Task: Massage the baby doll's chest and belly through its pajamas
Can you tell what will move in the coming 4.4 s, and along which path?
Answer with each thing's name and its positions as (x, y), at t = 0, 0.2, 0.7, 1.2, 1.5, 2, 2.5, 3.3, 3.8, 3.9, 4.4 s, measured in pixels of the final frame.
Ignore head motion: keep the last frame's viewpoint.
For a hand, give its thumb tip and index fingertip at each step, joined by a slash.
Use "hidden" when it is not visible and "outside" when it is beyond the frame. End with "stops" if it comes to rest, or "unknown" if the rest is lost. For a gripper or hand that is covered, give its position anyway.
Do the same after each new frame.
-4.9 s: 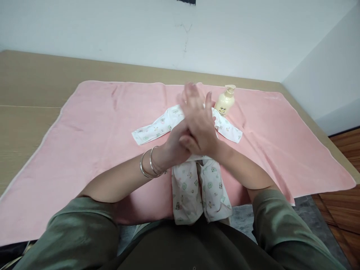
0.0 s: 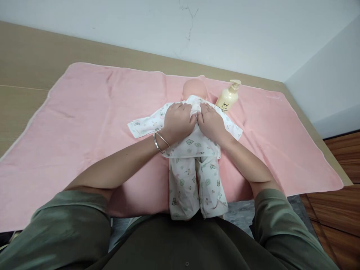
left hand: (192, 114)/(191, 111) (193, 113)/(191, 102) (193, 113)/(193, 102) (194, 114)/(193, 103) stops
right hand: (198, 113)/(199, 105) (198, 117)/(197, 110) (197, 115)/(197, 103) (197, 115)/(197, 103) (197, 114)/(198, 103) (200, 112)/(202, 102) (199, 112)/(201, 106) (201, 113)/(201, 111) (202, 113)/(203, 114) (202, 113)/(203, 115) (202, 114)/(204, 119)

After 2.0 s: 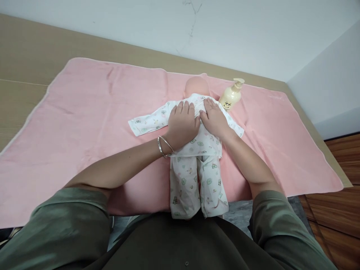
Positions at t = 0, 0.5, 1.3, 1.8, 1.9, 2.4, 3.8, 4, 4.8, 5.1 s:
right hand: (202, 111)/(203, 101) (201, 111)/(202, 105) (203, 112)/(203, 110) (203, 112)/(205, 113) (203, 111)/(205, 114) (203, 112)/(206, 118) (205, 113)/(205, 109) (204, 114)/(206, 109) (201, 113)/(204, 106) (201, 114)/(203, 109)

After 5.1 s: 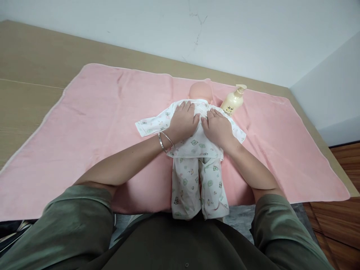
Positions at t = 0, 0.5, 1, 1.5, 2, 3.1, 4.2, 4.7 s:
right hand: (204, 117)/(206, 113) (202, 116)/(205, 116) (202, 116)/(205, 117) (202, 115)/(206, 105) (203, 115)/(205, 117) (203, 117)/(201, 112) (201, 118)/(203, 107) (202, 117)/(202, 103)

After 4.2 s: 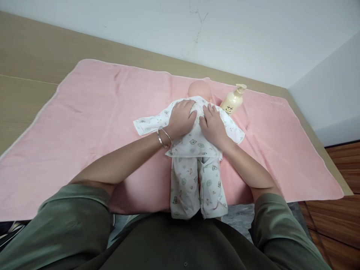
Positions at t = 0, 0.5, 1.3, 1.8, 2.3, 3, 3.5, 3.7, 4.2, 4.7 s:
left hand: (195, 113)/(197, 105) (197, 115)/(196, 105) (196, 115)/(197, 112) (198, 117)/(198, 107) (198, 116)/(197, 103) (196, 114)/(197, 103) (196, 114)/(197, 103) (195, 114)/(197, 103) (215, 92)/(219, 87) (226, 67)/(235, 78)
right hand: (201, 118)/(202, 106) (201, 116)/(202, 103) (203, 114)/(202, 106) (203, 114)/(203, 102) (202, 115)/(200, 102) (205, 112)/(201, 98) (202, 114)/(198, 103) (198, 117)/(197, 105) (232, 92)/(238, 72) (233, 85)/(230, 85)

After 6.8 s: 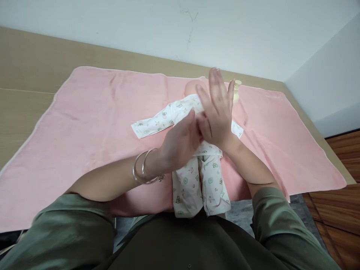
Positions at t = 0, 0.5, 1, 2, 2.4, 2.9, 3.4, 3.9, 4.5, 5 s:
right hand: (190, 116)/(186, 92) (195, 110)/(194, 100) (196, 114)/(194, 103) (200, 111)/(200, 100) (200, 112)/(198, 100) (198, 114)/(195, 102) (197, 116)/(197, 103) (198, 116)/(198, 103) (198, 119)/(195, 105) (201, 113)/(197, 101)

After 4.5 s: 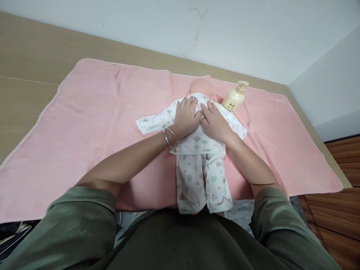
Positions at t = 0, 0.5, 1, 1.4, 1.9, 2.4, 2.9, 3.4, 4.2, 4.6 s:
right hand: (203, 117)/(200, 103) (205, 111)/(202, 99) (205, 111)/(202, 100) (204, 111)/(203, 99) (205, 111)/(207, 99) (203, 114)/(204, 102) (200, 119)/(204, 103) (206, 110)/(206, 99) (203, 115)/(204, 105) (205, 109)/(205, 101)

